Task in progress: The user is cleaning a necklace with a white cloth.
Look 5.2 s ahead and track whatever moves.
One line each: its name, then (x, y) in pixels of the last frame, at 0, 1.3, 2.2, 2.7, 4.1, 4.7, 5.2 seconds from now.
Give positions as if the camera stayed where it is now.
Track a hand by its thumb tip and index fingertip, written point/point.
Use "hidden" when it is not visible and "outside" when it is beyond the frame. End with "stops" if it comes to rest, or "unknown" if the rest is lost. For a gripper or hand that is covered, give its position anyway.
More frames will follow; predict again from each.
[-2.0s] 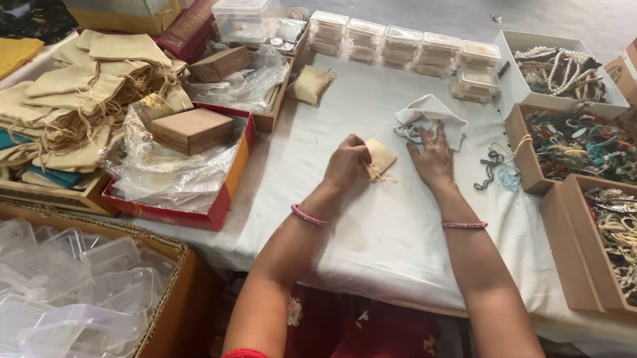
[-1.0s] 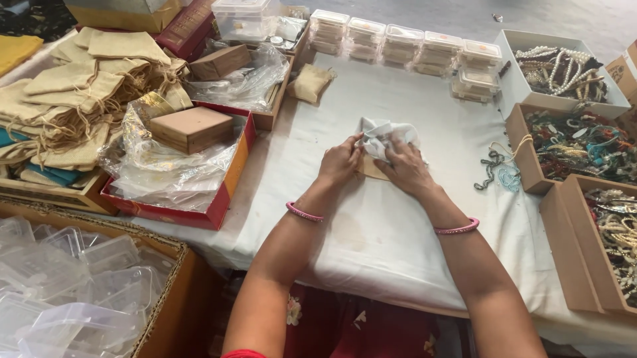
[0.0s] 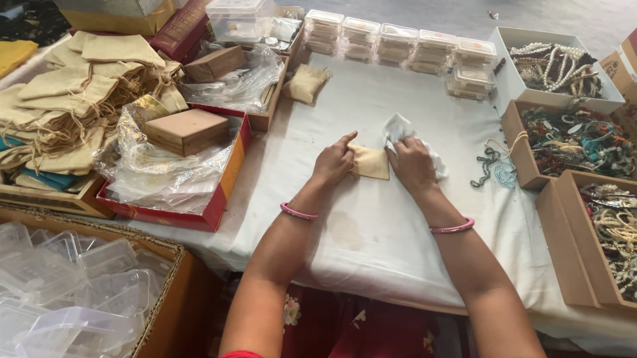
small beige drawstring pouch: (369, 162) (362, 163) (341, 132) (348, 165) (351, 175) stops
white cloth: (411, 144) (396, 128) (419, 144) (426, 155) stops
left hand: (348, 152)/(354, 131) (352, 150)/(362, 161) (336, 128)/(330, 130) (342, 139)/(335, 137) (339, 144)/(344, 140) (343, 151)/(338, 141) (344, 157)/(341, 146)
right hand: (387, 149)/(394, 145) (377, 157)/(389, 146) (405, 142)/(413, 142) (356, 178)/(371, 134) (372, 166)/(373, 162) (368, 164)/(380, 159) (370, 165)/(376, 156)

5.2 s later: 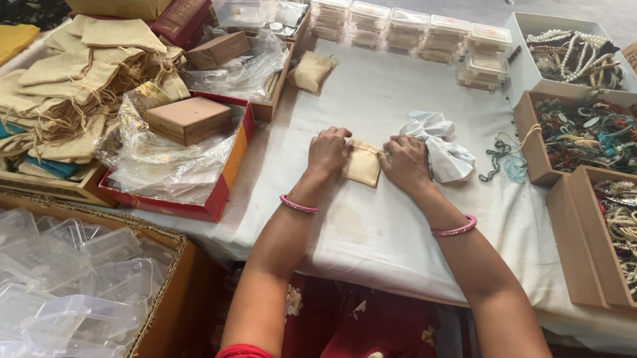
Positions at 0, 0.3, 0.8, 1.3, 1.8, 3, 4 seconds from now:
left hand: (352, 147)/(349, 136) (346, 137)/(347, 131) (336, 140)/(338, 132) (363, 146)/(368, 137) (361, 151)/(350, 128) (361, 154)/(359, 147) (360, 157)/(357, 149)
right hand: (379, 155)/(385, 147) (387, 156)/(386, 152) (389, 157)/(392, 154) (375, 156)/(370, 150) (367, 157)/(375, 145) (375, 160)/(375, 155) (368, 170)/(374, 160)

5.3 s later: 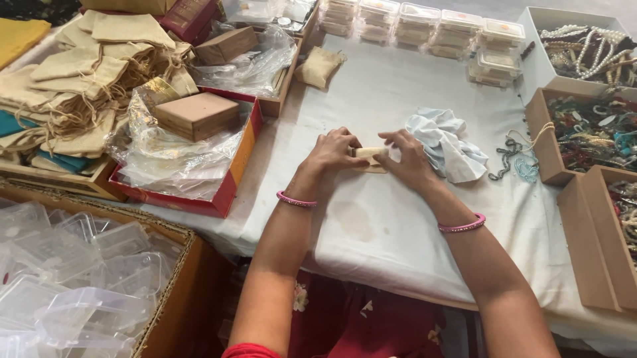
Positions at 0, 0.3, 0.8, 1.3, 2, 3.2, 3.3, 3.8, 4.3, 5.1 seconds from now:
small beige drawstring pouch: (370, 158) (374, 150) (375, 149) (368, 141) (372, 152) (368, 149) (365, 148) (367, 151) (376, 147) (425, 132)
clear plastic box with red dot: hidden hidden hidden hidden hidden hidden hidden hidden (155, 143) (379, 149)
left hand: (365, 167)/(360, 148) (361, 154)/(369, 140) (370, 144)/(369, 122) (364, 136)/(363, 116) (368, 150)/(367, 127) (352, 128)/(351, 117) (335, 120)/(331, 109) (114, 231)/(91, 211) (145, 162)/(127, 124) (367, 177)/(369, 129)
right hand: (376, 157)/(380, 137) (375, 158)/(379, 145) (377, 154)/(380, 129) (391, 149)/(383, 128) (373, 156)/(373, 134) (370, 152)/(371, 137) (368, 151)/(368, 136) (367, 153)/(368, 136) (385, 151)/(380, 137) (432, 134)/(431, 122)

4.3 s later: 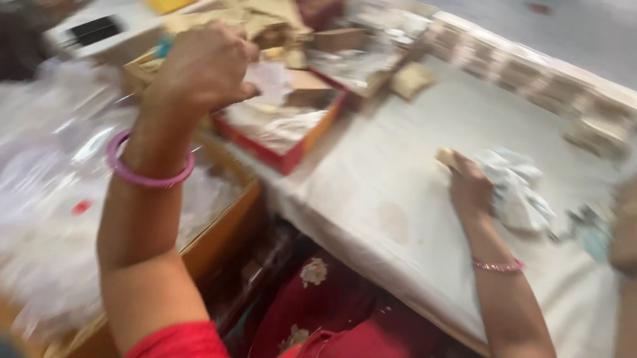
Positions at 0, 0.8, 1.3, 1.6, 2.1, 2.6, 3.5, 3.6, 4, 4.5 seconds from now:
small beige drawstring pouch: (447, 158) (507, 158) (511, 167) stops
white cloth: (515, 189) (515, 189) (566, 206) (479, 153) (487, 175) (464, 174) (472, 174) (473, 173) (481, 172) (473, 174)
clear plastic box with red dot: (267, 82) (449, 164) (454, 167) (447, 164) (447, 166) (441, 166) (447, 165) (448, 165) (451, 165) hidden
left hand: (255, 93)/(254, 61) (427, 186)/(447, 142) (434, 180)/(449, 148) (433, 185)/(449, 131) (432, 186)/(447, 124) (435, 180)/(443, 120) (432, 184)/(448, 122) (432, 185)/(449, 122) (435, 184)/(448, 123) (429, 184)/(448, 124)
right hand: (454, 168)/(455, 152) (513, 169)/(516, 157) (552, 197)/(567, 189) (482, 167)/(474, 143) (469, 170)/(468, 165) (450, 177)/(440, 174) (438, 168)/(436, 161) (446, 162)/(438, 150) (474, 165)/(472, 153) (448, 172)/(436, 163)

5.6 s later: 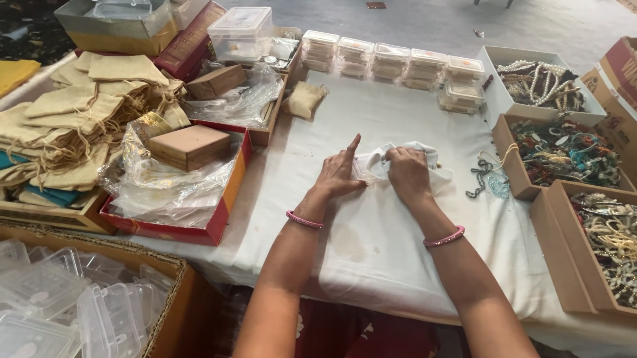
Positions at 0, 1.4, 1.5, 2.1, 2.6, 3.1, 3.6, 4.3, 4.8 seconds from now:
white cloth: (402, 163) (397, 181) (406, 183) (388, 169) (391, 170) (387, 146) (381, 153) (395, 138) (380, 147)
left hand: (366, 186)/(357, 134) (365, 183)/(353, 130) (364, 188)/(355, 131) (364, 183)/(354, 131) (353, 180)/(357, 128) (369, 158)/(362, 136) (348, 139)/(374, 142) (377, 159)/(384, 156) (373, 157)/(378, 165)
right hand: (392, 159)/(387, 158) (381, 177)/(376, 179) (390, 171)/(386, 173) (375, 164)/(368, 158) (359, 175)/(361, 157) (387, 153)/(402, 131) (359, 172)/(374, 136) (392, 151)/(407, 126) (376, 164)/(378, 147)

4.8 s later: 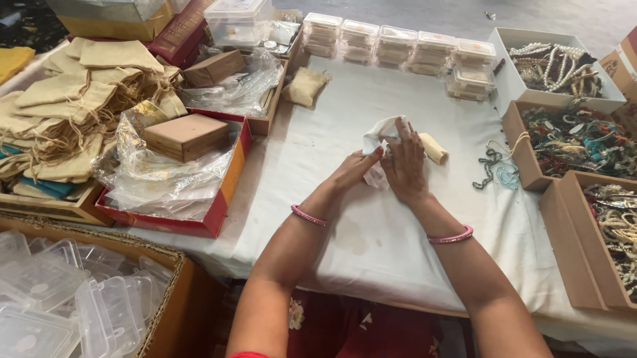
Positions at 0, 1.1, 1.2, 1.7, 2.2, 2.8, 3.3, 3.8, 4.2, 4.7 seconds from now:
white cloth: (386, 136) (375, 151) (372, 155) (397, 141) (369, 148) (363, 154) (376, 148) (364, 168) (382, 154) (390, 149)
clear plastic box with red dot: (376, 165) (357, 134) (350, 128) (372, 143) (367, 131) (361, 130) (358, 132) (355, 135) (356, 139) (375, 153)
left hand: (379, 147)/(384, 155) (354, 137)/(353, 123) (345, 130)/(328, 112) (363, 139)/(360, 120) (340, 127)/(368, 129) (342, 127)/(364, 129) (357, 137)/(370, 128) (336, 126)/(347, 117) (338, 130)/(351, 126) (368, 138)/(384, 142)
right hand: (383, 154)/(385, 136) (359, 172)/(383, 132) (351, 185)/(374, 135) (389, 146)/(404, 123) (350, 188)/(360, 144) (344, 194)/(346, 150) (349, 184)/(366, 133) (351, 180)/(360, 154) (370, 169)/(383, 149) (373, 164)/(375, 153)

